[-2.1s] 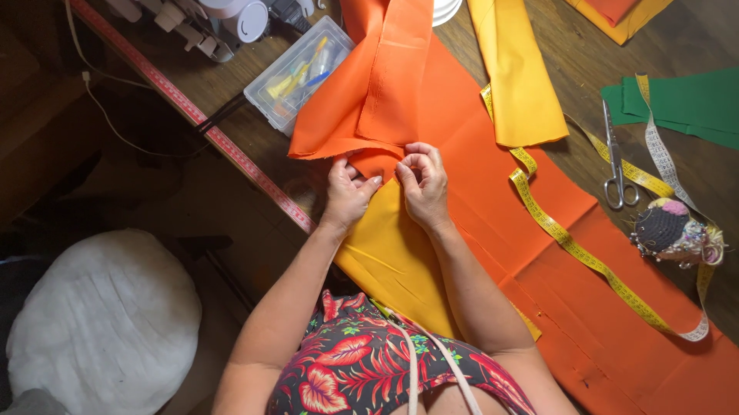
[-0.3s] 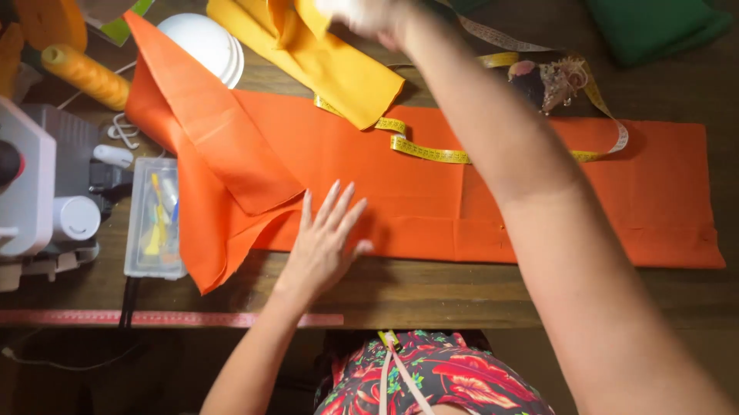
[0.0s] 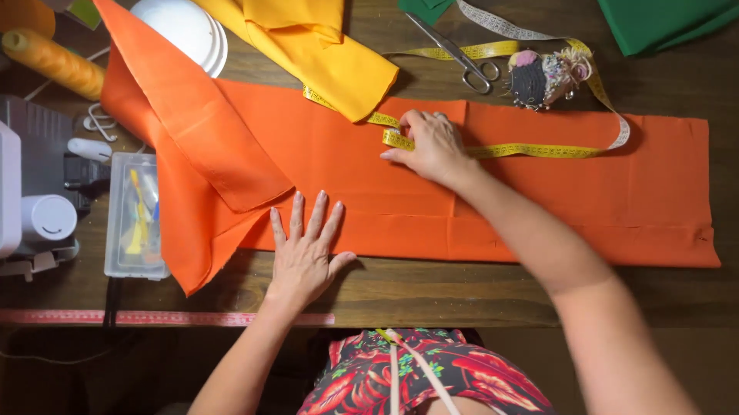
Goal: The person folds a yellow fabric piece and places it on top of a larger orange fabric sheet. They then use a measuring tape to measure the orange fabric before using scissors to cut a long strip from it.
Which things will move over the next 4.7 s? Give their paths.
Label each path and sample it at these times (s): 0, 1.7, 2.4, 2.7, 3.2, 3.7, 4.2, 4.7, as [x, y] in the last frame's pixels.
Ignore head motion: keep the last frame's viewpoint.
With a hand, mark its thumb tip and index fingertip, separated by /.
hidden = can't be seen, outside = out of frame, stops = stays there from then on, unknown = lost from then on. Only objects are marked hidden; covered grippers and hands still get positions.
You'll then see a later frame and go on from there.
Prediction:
yellow and white measuring tape: [398, 138] [503, 218] [330, 189] [304, 246] [299, 188] [349, 140] [324, 169] [311, 168]
left hand: [357, 254]/[341, 206] [486, 213]/[463, 95] [232, 70]/[228, 63] [320, 214]/[307, 191] [260, 193]/[272, 176] [325, 178]/[320, 149] [329, 212]/[338, 208] [322, 221]/[327, 219]
right hand: [387, 159]/[402, 129] [500, 156]/[546, 139] [438, 271]/[450, 257] [378, 181]/[393, 174] [361, 180]/[370, 147] [362, 218]/[369, 203] [348, 238]/[354, 217] [334, 265]/[321, 252]

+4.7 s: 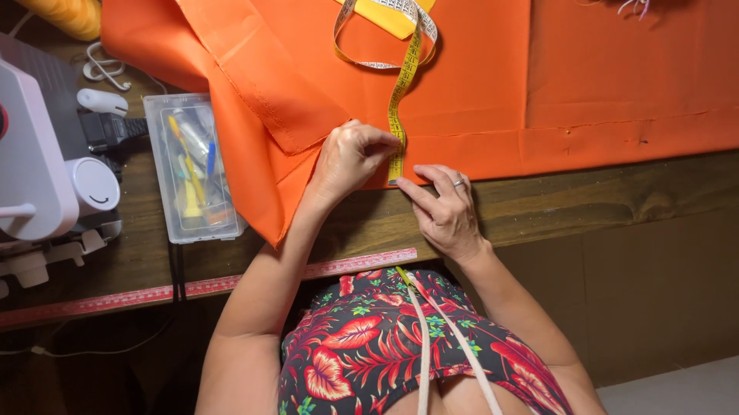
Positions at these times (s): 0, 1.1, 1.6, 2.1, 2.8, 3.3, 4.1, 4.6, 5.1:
yellow and white measuring tape: [406, 69] [405, 66] [403, 57] [405, 22] [391, 29] stops
metal scissors: outside outside outside outside outside [399, 233] [375, 266] [394, 264] [456, 271]
left hand: [391, 147]/[398, 143] [384, 152]/[390, 147] [367, 189]/[351, 142] [333, 190]/[336, 154] [334, 192]/[332, 152] [336, 209]/[325, 155] [313, 197]/[328, 166] [337, 208]/[338, 188] [368, 315]/[371, 312]
right hand: [413, 192]/[400, 180] [412, 195]/[398, 186] [386, 191]/[395, 187] [400, 167]/[394, 149] outside [430, 273]/[407, 236] [363, 292]/[362, 292] [373, 306]/[378, 293] [424, 305]/[438, 285]

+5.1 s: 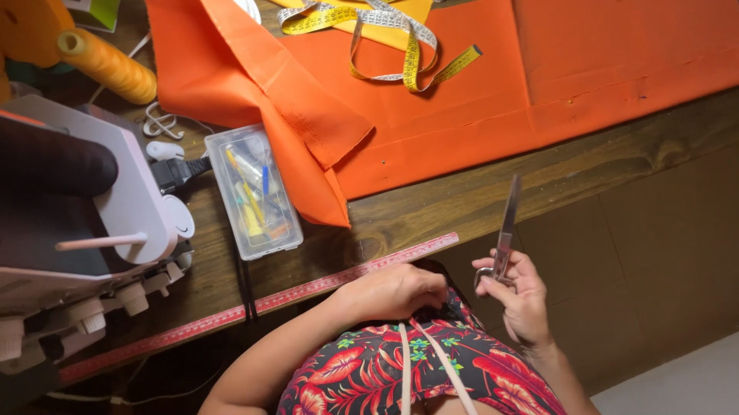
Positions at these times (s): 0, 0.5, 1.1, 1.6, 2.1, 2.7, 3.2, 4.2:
metal scissors: [505, 242] [437, 267] [419, 253] [401, 229] [396, 224] [387, 208] [386, 206] [380, 192]
left hand: [433, 297]/[436, 293] [363, 205]/[370, 190] [358, 202]/[366, 177] [368, 194]/[372, 184] [376, 197]/[375, 193] stops
right hand: [481, 281]/[490, 259] [468, 286]/[439, 284] [429, 285]/[417, 274] [400, 250]/[400, 254] [391, 244]/[399, 256] [385, 222]/[393, 243] [383, 222]/[391, 238] [377, 208]/[387, 227]

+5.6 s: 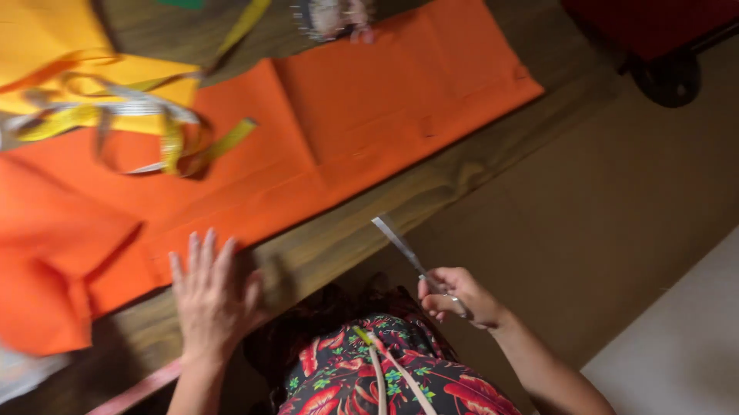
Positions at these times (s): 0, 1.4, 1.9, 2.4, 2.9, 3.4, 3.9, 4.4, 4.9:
metal scissors: [418, 265] [546, 49] [531, 55] [533, 54] [533, 57] [527, 60] [517, 64] stops
left hand: [255, 272]/[232, 241] [558, 82]/[543, 78] [542, 78]/[536, 65] [542, 65]/[541, 62] [541, 66]/[539, 64] [541, 66]/[539, 64] [545, 65]/[542, 63] stops
right hand: [418, 306]/[422, 299] [575, 48]/[566, 53] [551, 53]/[550, 60] [550, 56]/[549, 58] [553, 62]/[554, 58] [547, 61]/[549, 60] [534, 67]/[534, 68] stops

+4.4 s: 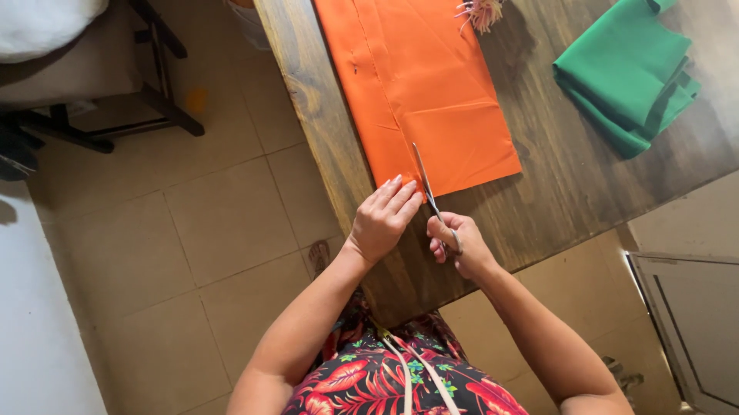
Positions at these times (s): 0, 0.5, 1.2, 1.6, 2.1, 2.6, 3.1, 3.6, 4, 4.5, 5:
metal scissors: [433, 201] [429, 196] [425, 184] [424, 184] [425, 183] [421, 174] [415, 163] [408, 147] [404, 133] [401, 123] [399, 115]
left hand: [417, 200]/[420, 195] [417, 201]/[419, 196] [399, 140]/[381, 96] [398, 148]/[373, 93] [398, 151]/[370, 90] [398, 152]/[369, 91] [398, 160]/[369, 90] [398, 163]/[368, 90] [395, 166]/[369, 91] [395, 165]/[370, 88] [362, 68]/[340, 13]
right hand: [428, 217]/[428, 233] [423, 212]/[428, 228] [418, 202]/[425, 215] [416, 203]/[424, 211] [416, 208]/[424, 211] [412, 198]/[419, 201] [401, 188]/[411, 192] [393, 172]/[404, 177] [391, 155]/[402, 162] [388, 140]/[399, 151] [388, 135]/[397, 144]

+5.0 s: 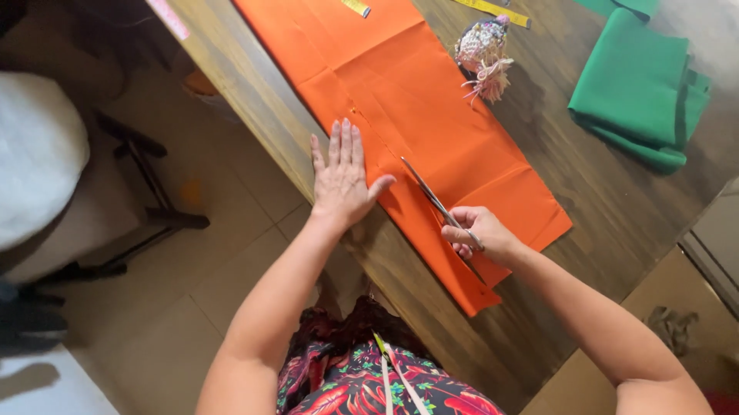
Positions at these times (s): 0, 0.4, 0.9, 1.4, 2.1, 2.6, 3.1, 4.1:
metal scissors: [440, 205] [438, 203] [426, 191] [415, 178] [406, 164] [397, 153] [391, 143] [375, 122]
left hand: [393, 178]/[354, 130] [399, 187]/[353, 127] [400, 189]/[352, 127] [400, 190]/[352, 127] [399, 190]/[350, 125] [396, 189]/[349, 124] [353, 130]/[314, 72] [353, 133]/[312, 71]
right hand: [438, 230]/[446, 233] [438, 233]/[443, 232] [425, 220]/[432, 221] [411, 206]/[423, 208] [400, 193]/[413, 195] [391, 181]/[404, 184] [387, 171]/[398, 174] [368, 149]/[382, 154]

